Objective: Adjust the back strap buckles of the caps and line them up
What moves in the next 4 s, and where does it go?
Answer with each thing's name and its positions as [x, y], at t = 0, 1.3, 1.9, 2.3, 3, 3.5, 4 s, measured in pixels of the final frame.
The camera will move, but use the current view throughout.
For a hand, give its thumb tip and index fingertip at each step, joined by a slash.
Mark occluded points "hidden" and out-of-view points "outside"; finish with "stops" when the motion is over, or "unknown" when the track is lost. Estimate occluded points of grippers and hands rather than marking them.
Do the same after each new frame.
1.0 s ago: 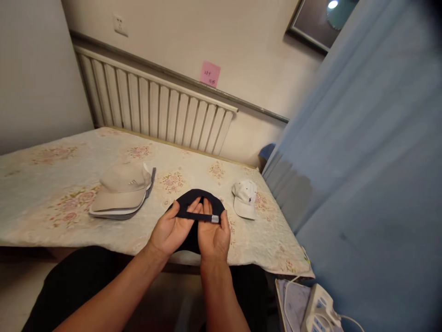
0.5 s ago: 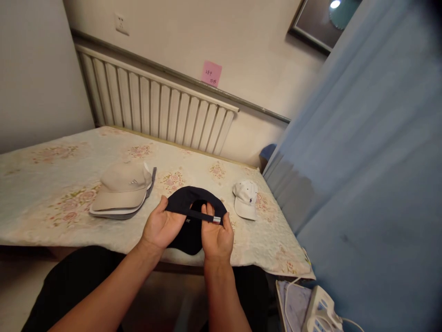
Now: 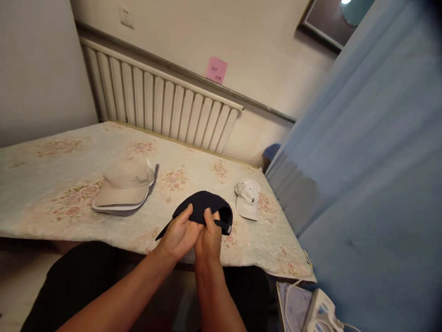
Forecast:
navy baseball cap: [202, 208] [198, 204] [197, 207] [194, 209] [188, 228] [189, 232] [192, 240]
left hand: [192, 204]/[203, 196] [180, 201]/[188, 190] [182, 204]/[189, 190] [145, 200]/[177, 190] [174, 207]/[190, 208] [175, 207]/[192, 205] [172, 209]/[194, 204]
right hand: [208, 209]/[209, 200] [221, 212]/[220, 201] [218, 212]/[214, 202] [223, 213]/[217, 203] [219, 219]/[206, 211] stops

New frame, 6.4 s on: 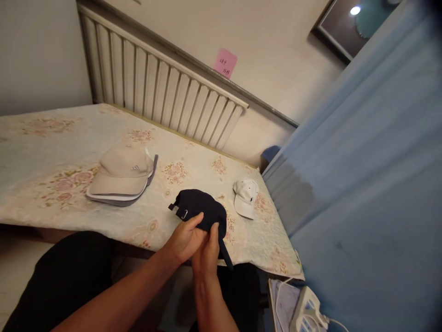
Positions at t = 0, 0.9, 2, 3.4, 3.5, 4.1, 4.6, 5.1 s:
navy baseball cap: [202, 209] [188, 195] [181, 189] [178, 188] stops
left hand: [206, 213]/[216, 206] [177, 190]/[183, 184] [167, 182]/[170, 175] [171, 187]/[167, 186] [171, 188]/[170, 185] [160, 180]/[173, 179] [161, 178]/[170, 173] [164, 181]/[174, 174]
right hand: [216, 224]/[207, 212] [189, 196]/[183, 194] [192, 187]/[190, 183] [182, 185]/[184, 182] [184, 184]/[185, 182] [192, 179]/[194, 177] [187, 179]/[190, 176] [189, 181]/[194, 177]

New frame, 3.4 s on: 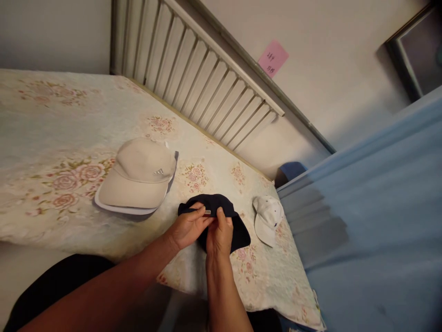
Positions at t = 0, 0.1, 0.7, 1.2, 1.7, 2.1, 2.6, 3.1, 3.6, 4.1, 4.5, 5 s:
navy baseball cap: [215, 210] [216, 210] [219, 209] [215, 204] [219, 209] [246, 226] [262, 241] [268, 247] [273, 256] [263, 250] [264, 252] [269, 260]
left hand: [208, 208]/[204, 207] [208, 209]/[207, 205] [192, 194]/[208, 195] [194, 192]/[203, 184] [202, 200]/[210, 190] [220, 208]/[230, 196] [242, 229]/[247, 212] [246, 234]/[251, 217] [255, 244]/[262, 228] [241, 236]/[249, 221] [252, 244]/[262, 233] [268, 262]/[279, 251]
right hand: [221, 207]/[219, 200] [223, 207]/[221, 201] [237, 205]/[238, 200] [235, 206]/[236, 201] [239, 210]/[242, 203] [276, 241]/[277, 231] [292, 257]/[291, 251] [310, 275]/[293, 255] [303, 277]/[291, 254] [306, 280]/[293, 255] [292, 273]/[280, 250] [282, 270]/[268, 251]

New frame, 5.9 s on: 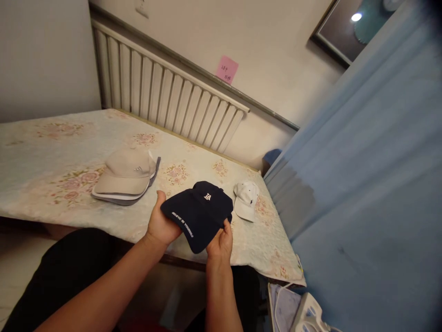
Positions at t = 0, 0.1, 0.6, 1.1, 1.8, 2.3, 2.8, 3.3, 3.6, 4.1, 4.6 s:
navy baseball cap: [200, 211] [198, 216] [200, 216] [197, 215] [195, 219] [198, 225] [202, 230] [201, 231] [196, 242] [201, 226] [214, 200]
left hand: [166, 191]/[192, 190] [173, 195]/[194, 195] [185, 203]/[198, 202] [185, 199]/[199, 198] [188, 201]/[200, 201] [193, 206]/[203, 207] [191, 209]/[204, 213] [181, 204]/[192, 203] [177, 206]/[189, 206] [178, 205]/[187, 204] [188, 216]/[185, 217]
right hand: [224, 216]/[219, 208] [225, 216]/[218, 208] [222, 218]/[209, 213] [217, 223]/[210, 220] [216, 236]/[212, 232] [215, 243]/[212, 232] [218, 248]/[218, 234] [222, 255]/[222, 240] [222, 260]/[224, 250] [223, 250]/[223, 239] [228, 217]/[228, 209]

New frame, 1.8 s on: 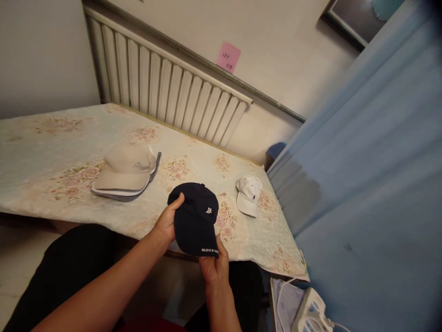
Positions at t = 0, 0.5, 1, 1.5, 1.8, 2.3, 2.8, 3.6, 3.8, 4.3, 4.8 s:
navy baseball cap: [195, 215] [198, 221] [202, 226] [201, 228] [196, 239] [201, 222] [215, 195] [224, 176] [225, 177] [226, 180] [225, 181]
left hand: [187, 197]/[200, 197] [193, 202]/[204, 203] [191, 205]/[204, 209] [181, 200]/[192, 199] [177, 202]/[189, 202] [178, 201]/[187, 200] [189, 212]/[186, 212] stops
right hand: [217, 233]/[213, 228] [216, 240]/[213, 228] [219, 245]/[219, 230] [223, 251]/[223, 236] [223, 257]/[225, 246] [224, 246]/[224, 236] [229, 213]/[229, 205] [232, 187]/[233, 184] unknown

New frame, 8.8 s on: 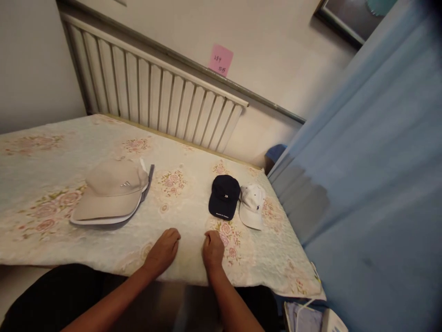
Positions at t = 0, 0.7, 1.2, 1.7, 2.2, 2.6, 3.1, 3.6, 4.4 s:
beige baseball cap: [112, 189] [112, 189] [115, 188] [118, 183] [155, 170] [171, 184] [178, 184] [196, 198] [185, 222]
left hand: [177, 241]/[181, 242] [153, 233]/[152, 236] [106, 217]/[108, 212] [100, 203]/[101, 195] [139, 198]/[136, 183] [159, 206]/[161, 194] [163, 207]/[167, 196] [165, 211]/[174, 204] [164, 207]/[173, 205]
right hand: [210, 238]/[204, 235] [210, 240]/[204, 238] [209, 240]/[204, 238] [209, 240]/[205, 238] [209, 239]/[204, 237] [209, 239]/[204, 237] [198, 229]/[197, 228] [197, 219]/[199, 213] [195, 238]/[196, 233]

